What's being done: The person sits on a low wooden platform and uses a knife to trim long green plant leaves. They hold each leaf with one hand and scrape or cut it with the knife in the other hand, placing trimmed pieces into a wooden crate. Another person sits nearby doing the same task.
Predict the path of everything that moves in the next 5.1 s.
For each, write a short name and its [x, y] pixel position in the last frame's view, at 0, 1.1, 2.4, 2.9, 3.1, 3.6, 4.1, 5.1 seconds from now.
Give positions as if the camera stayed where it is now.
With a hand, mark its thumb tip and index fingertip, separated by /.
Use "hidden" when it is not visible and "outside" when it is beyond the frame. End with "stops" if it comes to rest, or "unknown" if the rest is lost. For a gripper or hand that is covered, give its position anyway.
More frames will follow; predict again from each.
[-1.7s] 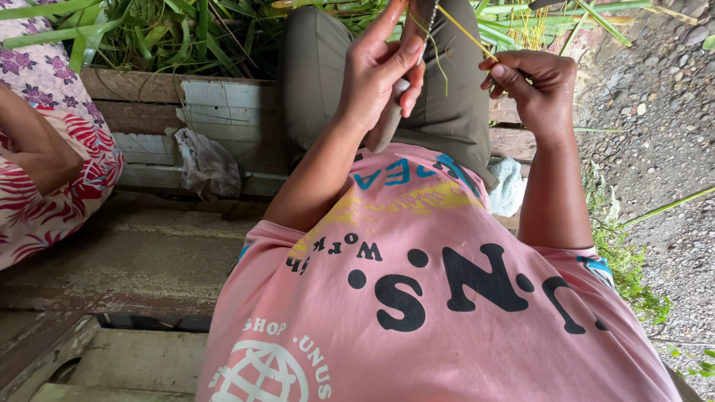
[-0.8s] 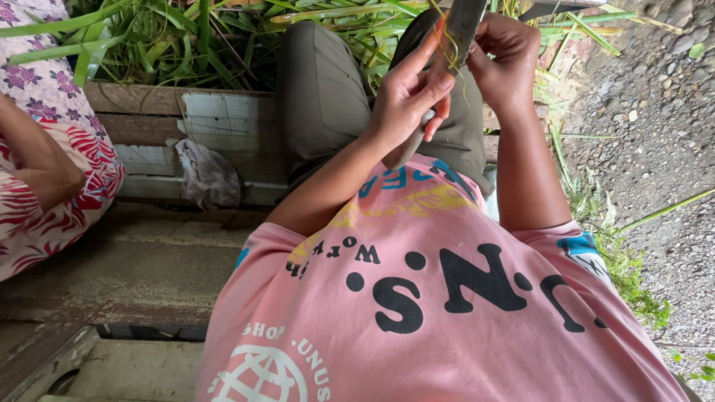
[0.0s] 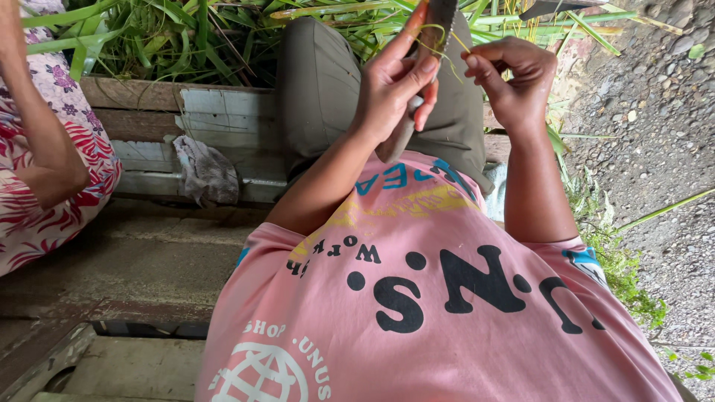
wooden-handled knife: [431, 47] [453, 60] [357, 32] [443, 73] [459, 84] [417, 49] [454, 44] [419, 40]
thin yellow leaf midrib with green remnants: [459, 42] [439, 12] [571, 9] [571, 34] [572, 42] [572, 60] outside [449, 41]
left hand: [435, 62]/[425, 3] [452, 79]/[446, 20] [364, 30]/outside [423, 109]/[459, 59] [441, 107]/[490, 49] [417, 38]/outside [454, 63]/[450, 1] [416, 65]/[415, 12]
right hand: [467, 54]/[467, 62] [464, 28]/[468, 50] [569, 16]/[561, 33] unknown

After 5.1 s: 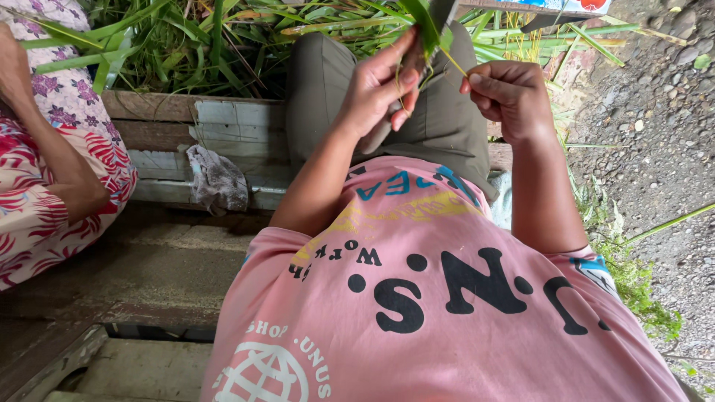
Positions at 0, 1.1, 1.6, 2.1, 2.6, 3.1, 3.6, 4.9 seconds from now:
wooden-handled knife: [418, 54] [416, 62] [418, 60] [377, 44] [374, 45] [434, 77] [443, 84] [379, 54]
thin yellow leaf midrib with green remnants: [447, 54] [458, 42] [432, 54] [427, 65] [450, 55] [461, 69] [435, 51] [433, 61]
left hand: [415, 76]/[415, 28] [416, 76]/[404, 14] [415, 71]/[413, 27] [384, 47]/outside [380, 54]/[362, 5] [431, 95]/[427, 34] [436, 101]/[443, 50] [386, 56]/[376, 12]
right hand: [471, 79]/[463, 89] [474, 64]/[467, 67] [445, 64]/[436, 67] [467, 102]/[457, 104] [496, 107]/[486, 107] [475, 88]/[467, 96] [463, 93]/[461, 97] [478, 103]/[472, 110]

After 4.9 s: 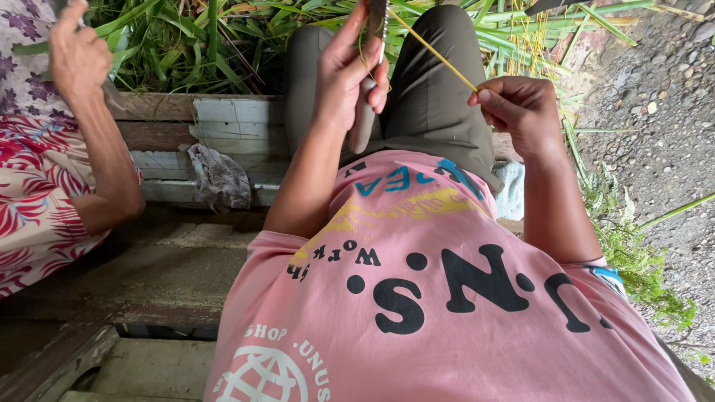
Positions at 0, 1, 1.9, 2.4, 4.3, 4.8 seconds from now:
wooden-handled knife: [374, 45] [430, 65] [334, 34] [377, 36] [433, 5] [389, 6]
thin yellow leaf midrib with green remnants: [431, 49] [455, 73] hidden hidden hidden hidden
left hand: [381, 46]/outside [427, 85]/[429, 34] [342, 29]/outside [379, 45]/[363, 14] [417, 43]/[420, 13] [383, 54]/[365, 49]

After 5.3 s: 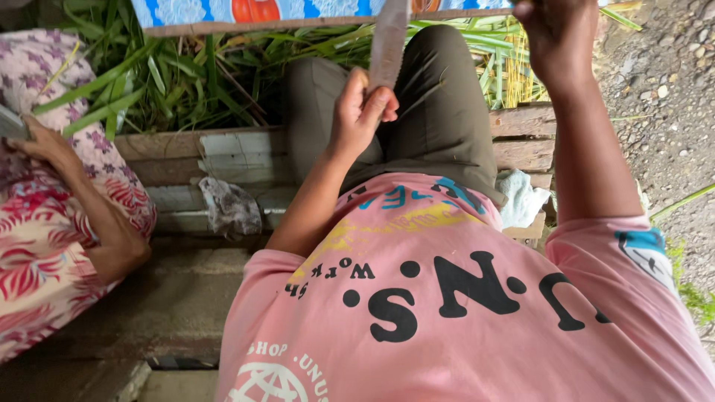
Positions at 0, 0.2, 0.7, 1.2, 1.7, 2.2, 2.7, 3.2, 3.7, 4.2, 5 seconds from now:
wooden-handled knife: [385, 58] [396, 82] [428, 122] [425, 132] [421, 139] [412, 131] [418, 121] [381, 82] [427, 87] [368, 87] [429, 92]
long green palm leaf: hidden [490, 42] [413, 61] [414, 75] [416, 79] [421, 73] [412, 72] [422, 72] [436, 68] [429, 69] [443, 65]
left hand: [384, 90]/[373, 101] [397, 104]/[393, 95] [419, 139]/[408, 82] [413, 149]/[420, 102] [406, 155]/[416, 106] [397, 152]/[414, 102] [406, 137]/[411, 94] [387, 93]/[366, 51] [425, 103]/[414, 61] [368, 74]/[355, 40] [431, 100]/[418, 59]
right hand: outside [465, 83]/[501, 36] [434, 102]/[435, 109] [428, 122]/[428, 126] [432, 129]/[435, 131] [429, 123]/[434, 131] [427, 125]/[436, 139] [453, 122]/[440, 117] [428, 77]/[423, 72] [471, 112]/[470, 114] [444, 69]/[465, 88]

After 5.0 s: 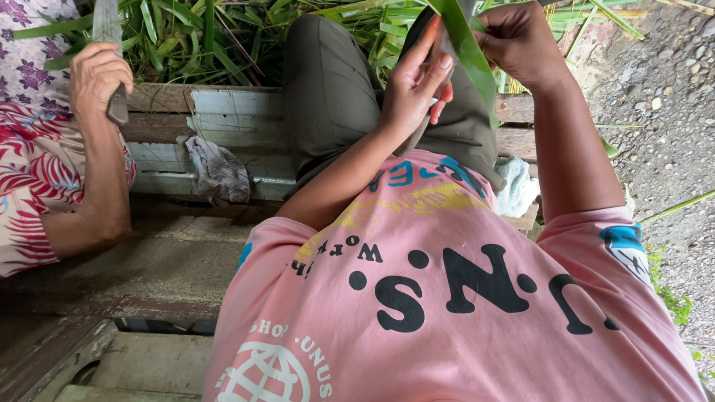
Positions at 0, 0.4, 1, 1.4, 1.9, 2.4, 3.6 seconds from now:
wooden-handled knife: [445, 54] [406, 45] [441, 44] [370, 33] [353, 32] [356, 25] [287, 8]
long green palm leaf: [460, 28] [451, 23] [442, 11] [440, 10] [435, 20] [440, 18] outside
left hand: [446, 62]/[436, 17] [411, 38]/outside [440, 61]/[429, 14] [372, 26]/outside [351, 18]/outside [355, 20]/outside [283, 15]/outside
right hand: [461, 33]/[480, 56] [481, 63]/[480, 63] [449, 30]/[451, 40] [481, 50]/[473, 49] [484, 62]/[475, 66] [502, 74]/[494, 79] [514, 8]/[502, 30]

